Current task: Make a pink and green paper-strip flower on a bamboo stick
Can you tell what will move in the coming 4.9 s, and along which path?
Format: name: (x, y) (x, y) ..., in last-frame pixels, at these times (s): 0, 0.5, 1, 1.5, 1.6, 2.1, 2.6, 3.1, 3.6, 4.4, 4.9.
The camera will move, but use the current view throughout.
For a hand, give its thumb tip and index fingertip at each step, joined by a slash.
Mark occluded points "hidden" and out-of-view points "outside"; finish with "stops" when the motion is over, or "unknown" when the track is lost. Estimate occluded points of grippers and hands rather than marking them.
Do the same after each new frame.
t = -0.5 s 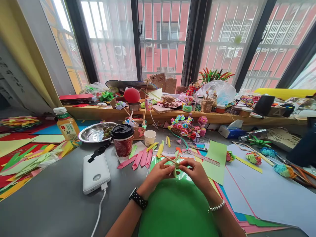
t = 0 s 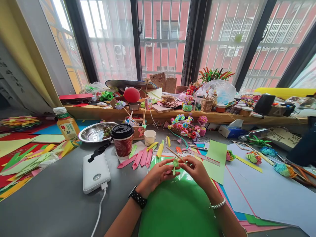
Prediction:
thin bamboo stick: (186, 163) (184, 166) (184, 166) (183, 167) (184, 167) (184, 167) (185, 167) (188, 170) (190, 163) (186, 165) (185, 162)
left hand: (174, 166)/(176, 160) (176, 167)/(179, 164) (175, 167)/(176, 164) (174, 166)/(174, 164) (175, 166)/(175, 164) (174, 166)/(175, 161) (175, 171)/(178, 165) (175, 175)/(179, 170) (176, 170)/(175, 164) (175, 166)/(174, 163) (173, 168)/(178, 167)
right hand: (179, 163)/(177, 164) (177, 165)/(178, 169) (177, 166)/(177, 169) (177, 165)/(175, 169) (177, 166)/(176, 168) (176, 168)/(176, 169) (177, 169)/(177, 171) (177, 173)/(178, 174) (178, 165)/(178, 163) (177, 167)/(178, 163) (178, 165)/(176, 165)

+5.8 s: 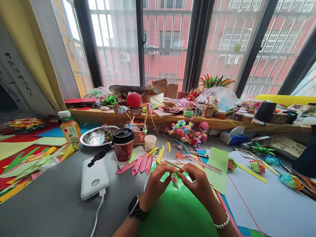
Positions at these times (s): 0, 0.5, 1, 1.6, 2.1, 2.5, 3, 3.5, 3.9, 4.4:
pink and green folded paper flower: (175, 176) (175, 171) (173, 171) (171, 173) (173, 174) (173, 174) (175, 174) (176, 172) (176, 170) (174, 169)
left hand: (172, 175)/(177, 173) (175, 173)/(173, 170) (176, 176)/(174, 174) (177, 175)/(176, 173) (175, 173)/(177, 172) (175, 171)/(178, 174) (174, 173)/(178, 169) (178, 177)/(180, 171) (179, 175)/(180, 169) (177, 172)/(177, 167)
right hand: (180, 173)/(179, 174) (177, 177)/(177, 169) (178, 174)/(179, 174) (179, 176)/(179, 178) (179, 173)/(179, 176) (178, 173)/(178, 174) (178, 173)/(179, 176) (178, 172)/(178, 176) (177, 169)/(179, 176) (181, 168)/(179, 165)

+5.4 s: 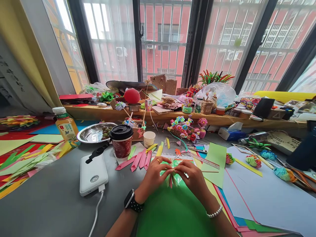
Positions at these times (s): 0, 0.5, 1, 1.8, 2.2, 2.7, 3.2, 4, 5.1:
thin bamboo stick: (192, 171) (191, 174) (191, 175) (185, 171) (183, 172) (183, 174) (183, 173) (182, 173) (189, 171)
left hand: (173, 170)/(174, 171) (173, 171)/(176, 171) (173, 170)/(176, 171) (170, 169)/(170, 163) (172, 169)/(171, 165) (171, 167)/(170, 164) (171, 168)/(169, 163) (174, 171)/(173, 164) (175, 173)/(178, 167)

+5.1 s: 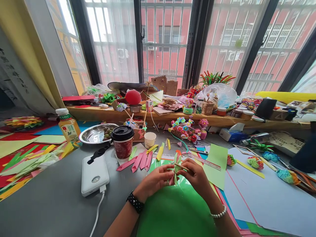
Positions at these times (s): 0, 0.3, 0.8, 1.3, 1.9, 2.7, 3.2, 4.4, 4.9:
pink and green folded paper flower: (176, 169) (175, 165) (172, 166) (172, 162) (174, 169) (174, 168) (173, 171) stops
thin bamboo stick: (190, 172) (190, 170) (193, 165) (189, 173) (192, 165) (192, 170) (193, 170) (188, 180) (188, 180)
left hand: (175, 174)/(179, 168) (174, 172)/(174, 162) (169, 166)/(168, 160) (173, 166)/(170, 156) (176, 170)/(178, 169) (176, 169)/(178, 166) (173, 176)/(178, 165) (172, 171)/(175, 169) (171, 172)/(174, 170)
right hand: (178, 171)/(178, 173) (178, 168)/(178, 170) (182, 168)/(181, 159) (177, 168)/(178, 168) (181, 163)/(180, 158) (180, 165)/(181, 163) (180, 169)/(179, 166) (180, 174)/(177, 169) (179, 175)/(176, 169)

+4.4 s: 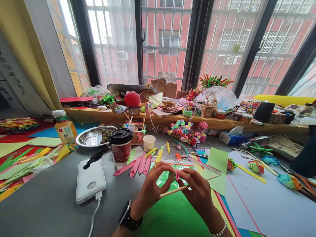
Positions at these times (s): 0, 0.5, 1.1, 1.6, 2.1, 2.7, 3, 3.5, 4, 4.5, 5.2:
pink and green folded paper flower: (175, 176) (175, 176) (174, 177) (173, 193) (173, 195) (174, 193) (175, 192) (172, 188) stops
thin bamboo stick: (189, 186) (188, 186) (188, 185) (185, 175) (183, 178) (182, 176) (183, 175) (179, 171) stops
right hand: (180, 180)/(177, 174) (179, 180)/(176, 174) (178, 181)/(178, 177) (173, 179)/(177, 180) (175, 179)/(178, 180) (175, 177)/(178, 178) (173, 175)/(178, 176) (171, 174)/(173, 174) (173, 176)/(174, 174) (171, 178)/(176, 174) (172, 175)/(175, 174)

